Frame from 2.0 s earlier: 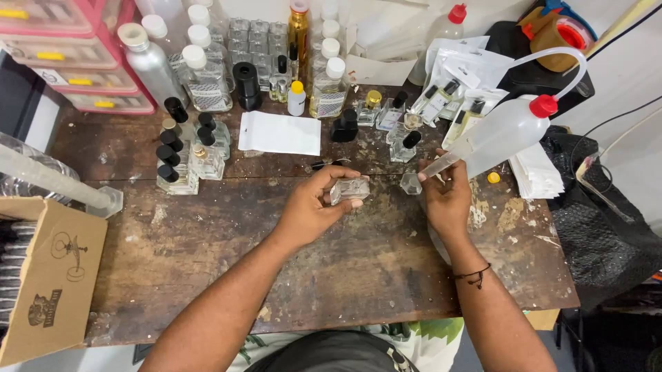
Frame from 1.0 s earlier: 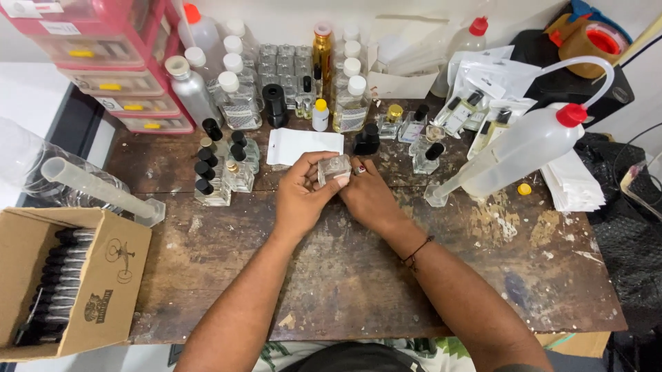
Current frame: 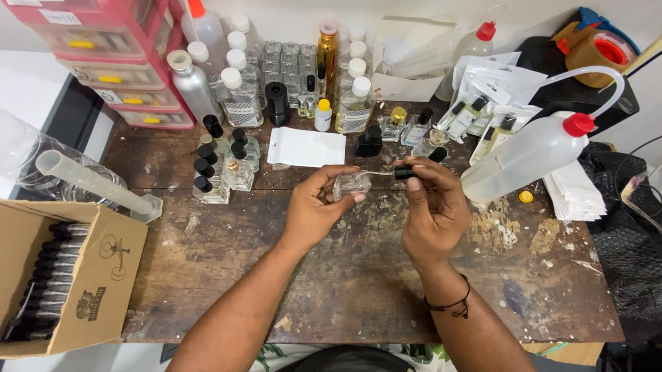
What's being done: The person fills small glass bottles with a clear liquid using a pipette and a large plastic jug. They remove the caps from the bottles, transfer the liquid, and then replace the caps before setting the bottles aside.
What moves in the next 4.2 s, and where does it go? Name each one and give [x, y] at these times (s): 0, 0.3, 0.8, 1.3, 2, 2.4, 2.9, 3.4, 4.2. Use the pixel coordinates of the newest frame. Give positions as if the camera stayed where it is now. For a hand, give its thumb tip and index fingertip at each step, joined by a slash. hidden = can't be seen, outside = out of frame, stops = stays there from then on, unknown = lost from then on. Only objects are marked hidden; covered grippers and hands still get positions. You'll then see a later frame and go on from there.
square clear glass bottle: [352, 185] [351, 193] [362, 207] [362, 210] [380, 227] [379, 221] [374, 218] [391, 185] [358, 213]
black spray pump with dip tube: [402, 173] [365, 184] [383, 197] [381, 203] [405, 221] [401, 215] [400, 205] hidden hidden
left hand: [362, 192]/[358, 166] [358, 208]/[356, 180] [371, 218]/[373, 189] [367, 224]/[373, 202] [382, 246]/[390, 213] [386, 236]/[385, 213] [381, 225]/[377, 199] [388, 200]/[387, 162] [307, 170]/[361, 146]
right hand: [416, 178]/[417, 172] [374, 184]/[364, 177] [379, 203]/[379, 191] [380, 220]/[372, 203] [394, 213]/[400, 227] [445, 195]/[415, 208] [378, 229]/[382, 196] [413, 171]/[396, 158] [346, 223]/[348, 191]

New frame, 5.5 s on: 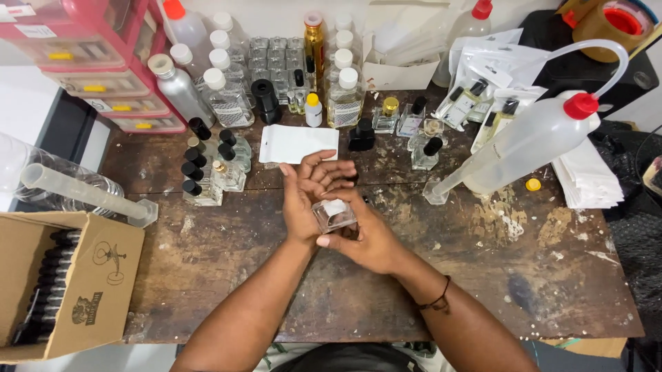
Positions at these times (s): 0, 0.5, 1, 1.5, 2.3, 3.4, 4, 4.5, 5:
square clear glass bottle: [335, 215] [461, 177] [441, 175] [355, 211] [399, 195] [443, 190] [422, 195] [452, 185] [400, 192]
left hand: [278, 167]/[333, 152] [240, 151]/[299, 127] [241, 153]/[308, 139] [282, 154]/[343, 148] [251, 150]/[312, 135] [248, 157]/[306, 144] [250, 154]/[305, 138] [244, 153]/[298, 138] [257, 156]/[310, 143]
right hand: [320, 243]/[326, 198] [475, 172]/[497, 155] [447, 166]/[460, 149] [331, 221]/[346, 179] [373, 205]/[401, 164] [360, 210]/[384, 166] [374, 204]/[395, 169] [458, 176]/[492, 160] [389, 194]/[411, 157]

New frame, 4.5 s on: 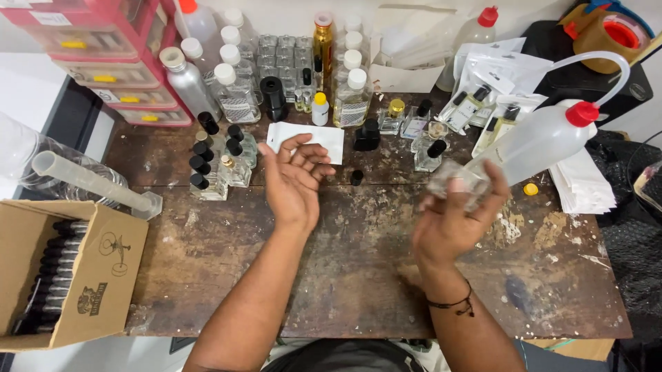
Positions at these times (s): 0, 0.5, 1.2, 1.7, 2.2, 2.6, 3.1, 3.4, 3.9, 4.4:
square clear glass bottle: [458, 185] [408, 191] [428, 191] [373, 190] [369, 193] [373, 193] [387, 195] [408, 189] [400, 195] [398, 198]
black spray pump with dip tube: hidden hidden hidden [393, 179] [390, 180] [394, 181] [408, 186] [425, 177] [405, 183] [403, 185]
left hand: [256, 149]/[308, 136] [268, 152]/[320, 141] [268, 152]/[312, 143] [364, 177]/[365, 172] [366, 179]/[368, 174] [371, 183]/[368, 172] [376, 193]/[372, 186] [297, 151]/[326, 154] [271, 153]/[319, 144] [279, 152]/[324, 147]
right hand: [465, 176]/[497, 162] [397, 193]/[420, 157] [428, 184]/[455, 160] [360, 210]/[400, 151] [401, 178]/[387, 163] [404, 178]/[393, 165] [381, 186]/[374, 175] [443, 172]/[399, 172] [411, 172]/[387, 186] [410, 175]/[386, 190]

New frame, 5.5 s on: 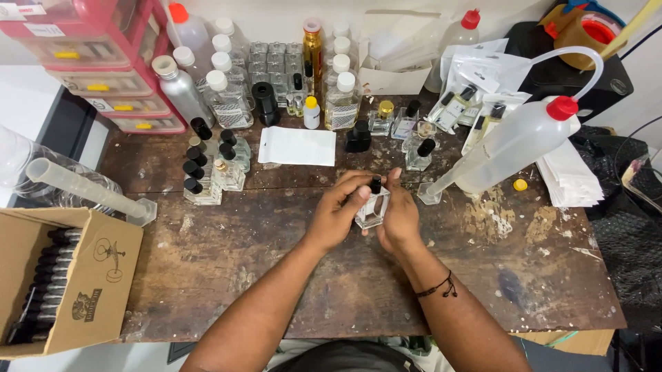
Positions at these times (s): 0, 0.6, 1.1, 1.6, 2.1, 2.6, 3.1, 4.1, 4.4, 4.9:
square clear glass bottle: [372, 208] [361, 216] [318, 190] [326, 195] [327, 192] [331, 193] [329, 192] [354, 198] stops
black spray pump with dip tube: [375, 186] [360, 201] [310, 173] [322, 180] [324, 175] [327, 176] [325, 174] [360, 186] hidden hidden
black bottle cap: [348, 178] [348, 178] [348, 178] [348, 178] [348, 178] hidden hidden [369, 171] [362, 181] [360, 182]
left hand: [366, 188]/[376, 180] [354, 182]/[376, 185] [307, 157]/[330, 176] [320, 165]/[337, 183] [319, 159]/[344, 178] [319, 158]/[347, 177] [317, 155]/[347, 174] [371, 200]/[365, 186] [366, 199]/[361, 188] [366, 195]/[365, 180]
right hand: [402, 176]/[373, 191] [376, 180]/[376, 199] [411, 248]/[457, 195] [391, 248]/[432, 192] [391, 193]/[381, 218] unknown

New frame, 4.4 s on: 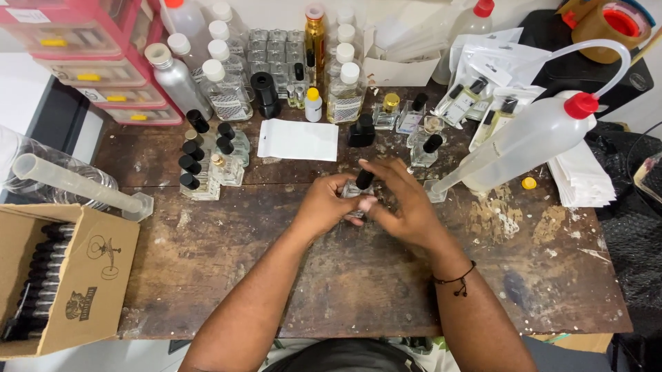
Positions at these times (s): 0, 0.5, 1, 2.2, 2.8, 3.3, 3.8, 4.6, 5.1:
square clear glass bottle: [356, 198] [356, 199] [356, 201] [355, 174] [363, 182] [275, 204] [232, 192] [226, 186] [226, 186]
black bottle cap: [364, 179] [362, 179] [363, 180] [368, 158] [373, 163] [275, 196] [227, 186] [217, 179] [217, 179]
left hand: [368, 197]/[362, 185] [368, 193]/[367, 177] [368, 196]/[367, 179] [351, 188]/[354, 144] [361, 196]/[361, 149] [375, 272]/[396, 237] [351, 261]/[366, 228] [354, 225]/[360, 205] [343, 168]/[338, 159]
right hand: [361, 209]/[362, 166] [351, 222]/[355, 163] [348, 221]/[355, 165] [370, 190]/[382, 147] [362, 184]/[380, 143] [278, 210]/[265, 183] [239, 201]/[219, 173] [246, 198]/[231, 170] [355, 207]/[357, 191]

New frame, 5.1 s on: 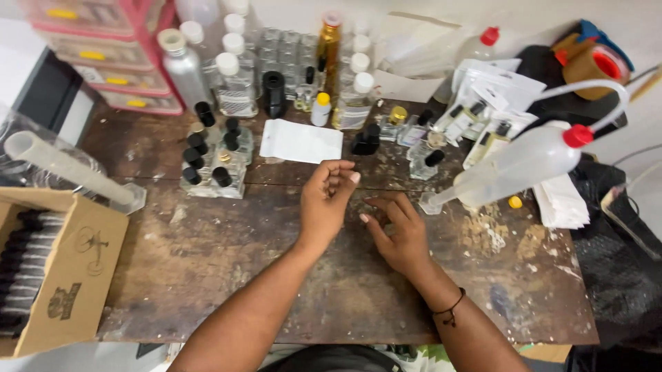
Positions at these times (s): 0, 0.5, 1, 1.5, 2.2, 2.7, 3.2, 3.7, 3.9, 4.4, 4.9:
small clear glass bottle: [391, 128] [391, 128] [387, 159] [383, 190] [365, 198] [358, 194] [365, 198] [366, 208] [359, 200] [340, 178] [352, 177]
gold bottle cap: [398, 115] [398, 115] [396, 143] [395, 171] [387, 186] [404, 179] [397, 179] stops
gold spray pump with dip tube: hidden hidden hidden hidden hidden [373, 175] [384, 190] [387, 191] [388, 191] [411, 177] [380, 193]
left hand: [355, 177]/[349, 168] [354, 180]/[356, 177] [353, 179]/[356, 177] [373, 202]/[366, 171] [384, 213]/[381, 189] [375, 202]/[369, 179] [373, 202]/[379, 182] [381, 204]/[378, 197] [370, 191]/[370, 188] [347, 174]/[343, 164] [357, 183]/[345, 167]
right hand: [362, 216]/[365, 200] [408, 127]/[406, 109] [394, 140]/[398, 134] [390, 182]/[394, 169] [383, 191]/[387, 177] [394, 186]/[398, 170] [388, 183]/[391, 197] [385, 185]/[390, 212] [384, 190]/[382, 194] [406, 184]/[412, 175] [381, 193]/[390, 190]

